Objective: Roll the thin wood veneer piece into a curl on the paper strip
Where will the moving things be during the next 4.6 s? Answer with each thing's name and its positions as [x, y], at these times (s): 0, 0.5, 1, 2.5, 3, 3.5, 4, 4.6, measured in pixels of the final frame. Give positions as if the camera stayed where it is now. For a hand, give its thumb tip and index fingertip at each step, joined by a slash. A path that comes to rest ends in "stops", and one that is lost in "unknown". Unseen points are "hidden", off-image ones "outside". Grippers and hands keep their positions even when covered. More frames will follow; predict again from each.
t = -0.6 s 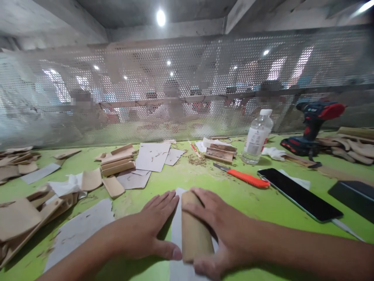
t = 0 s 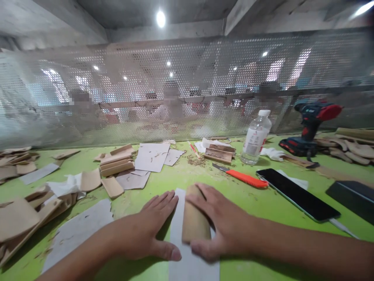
curved tan bamboo piece: [197, 214] [197, 210] [196, 215] [196, 207] [197, 205] [195, 228] [196, 220] [196, 217]
left hand: [181, 262]/[175, 197] [181, 259]/[175, 196] [180, 262]/[175, 198] [180, 262]/[174, 197] [182, 262]/[177, 196] [181, 267]/[178, 198] stops
right hand: [195, 251]/[188, 194] [196, 253]/[188, 196] [195, 257]/[186, 196] [191, 243]/[189, 191] [191, 241]/[189, 191] [196, 262]/[185, 198] [197, 261]/[185, 198] [197, 255]/[187, 195]

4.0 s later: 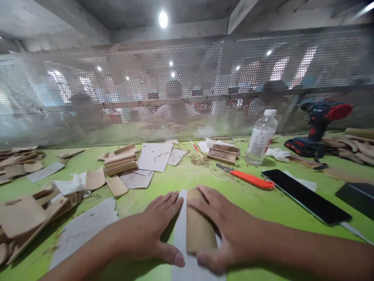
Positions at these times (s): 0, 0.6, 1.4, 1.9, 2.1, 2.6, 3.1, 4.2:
curved tan bamboo piece: [200, 220] [201, 217] [203, 216] [202, 223] [203, 212] [201, 236] [203, 217] [202, 217]
right hand: [202, 262]/[189, 198] [202, 256]/[190, 195] [205, 260]/[190, 199] [206, 266]/[188, 203] [205, 261]/[188, 202] [211, 277]/[185, 209] [206, 263]/[188, 202] [204, 261]/[190, 202]

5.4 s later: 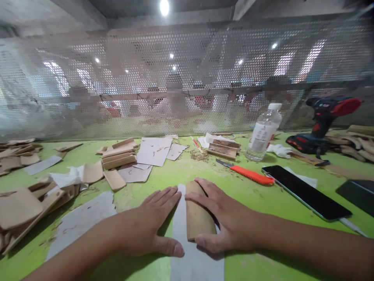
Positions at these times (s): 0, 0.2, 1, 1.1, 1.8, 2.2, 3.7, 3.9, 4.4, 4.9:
curved tan bamboo piece: [200, 211] [200, 211] [200, 210] [200, 210] [200, 210] [200, 210] [201, 196] [200, 212] [199, 234] [198, 251]
left hand: [185, 255]/[178, 193] [184, 256]/[178, 193] [186, 254]/[180, 192] [186, 255]/[179, 192] [187, 249]/[181, 193] [186, 246]/[179, 193] [182, 245]/[177, 194] [183, 245]/[177, 193] [181, 225]/[177, 193] [178, 216]/[174, 190]
right hand: [198, 254]/[189, 196] [198, 254]/[188, 196] [197, 253]/[187, 196] [198, 254]/[187, 195] [197, 252]/[187, 195] [197, 251]/[186, 194] [199, 249]/[189, 193] [200, 256]/[187, 196] [201, 273]/[187, 201] [207, 280]/[183, 214]

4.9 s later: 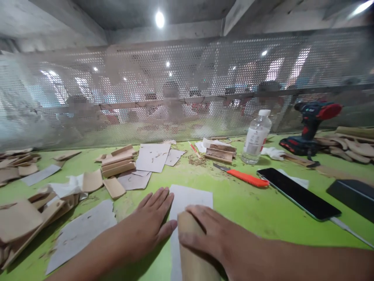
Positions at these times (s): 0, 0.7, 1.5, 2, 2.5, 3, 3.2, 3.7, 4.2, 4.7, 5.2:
curved tan bamboo piece: [197, 254] [199, 208] [198, 205] [196, 231] [196, 246] [196, 216] [196, 222] [195, 246] [195, 215] [195, 216] [195, 227]
right hand: outside/[182, 219] [202, 278]/[185, 209] [196, 265]/[187, 204] outside/[182, 210] outside/[181, 210] outside/[182, 208] outside/[182, 210] outside/[180, 212] [198, 270]/[184, 200] [196, 263]/[185, 198] outside/[184, 205]

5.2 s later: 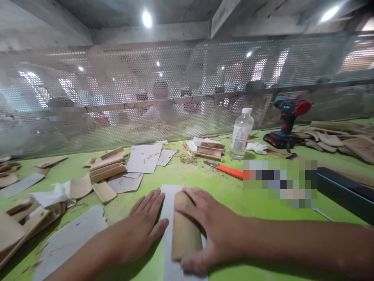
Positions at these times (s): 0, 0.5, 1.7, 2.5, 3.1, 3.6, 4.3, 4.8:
curved tan bamboo piece: [186, 225] [187, 226] [187, 213] [191, 217] [192, 210] [191, 249] [191, 205] [191, 245]
left hand: [170, 220]/[164, 195] [170, 220]/[163, 195] [169, 221]/[161, 195] [171, 224]/[162, 197] [172, 225]/[162, 199] stops
right hand: [188, 277]/[176, 205] outside/[173, 211] [191, 277]/[176, 206] [198, 278]/[177, 215] [191, 263]/[180, 214] outside/[175, 223] [189, 253]/[179, 209] outside/[175, 220]

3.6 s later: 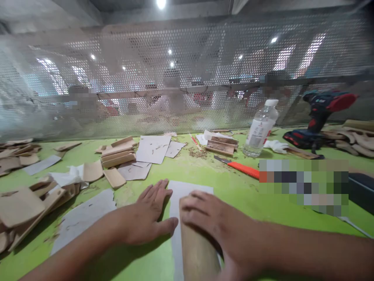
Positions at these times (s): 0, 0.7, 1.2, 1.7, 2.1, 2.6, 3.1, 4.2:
curved tan bamboo piece: [198, 240] [199, 197] [198, 236] [199, 218] [199, 241] [198, 217] [199, 203] [198, 214]
right hand: [201, 280]/[182, 213] [196, 244]/[187, 200] [203, 274]/[182, 210] [199, 260]/[183, 204] [207, 273]/[181, 215] [203, 265]/[182, 207] [200, 256]/[183, 202] [197, 251]/[182, 199]

